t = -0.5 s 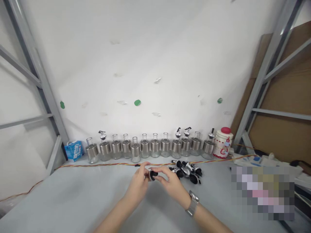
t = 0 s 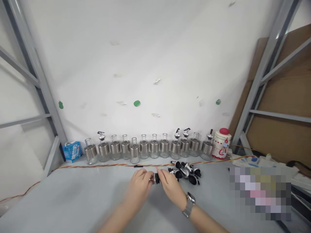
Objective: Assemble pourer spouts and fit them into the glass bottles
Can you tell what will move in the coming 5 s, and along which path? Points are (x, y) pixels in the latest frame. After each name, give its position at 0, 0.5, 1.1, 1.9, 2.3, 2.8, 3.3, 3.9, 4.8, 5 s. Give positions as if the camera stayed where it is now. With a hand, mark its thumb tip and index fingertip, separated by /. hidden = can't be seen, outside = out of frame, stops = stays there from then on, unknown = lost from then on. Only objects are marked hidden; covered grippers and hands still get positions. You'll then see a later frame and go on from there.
black and silver pourer spout: (155, 178) (158, 181) (157, 186) (158, 186) (156, 186) (156, 185) (158, 187) (153, 183) (132, 168) (133, 169)
left hand: (151, 180)/(154, 178) (156, 178)/(155, 187) (157, 177)/(154, 189) (152, 184)/(155, 191) (157, 175)/(155, 186) (151, 183)/(154, 190) (155, 182)/(156, 189) (152, 171)/(153, 181) (132, 166)/(137, 161) (134, 168)/(139, 164)
right hand: (159, 170)/(160, 181) (158, 168)/(161, 181) (158, 177)/(159, 188) unknown

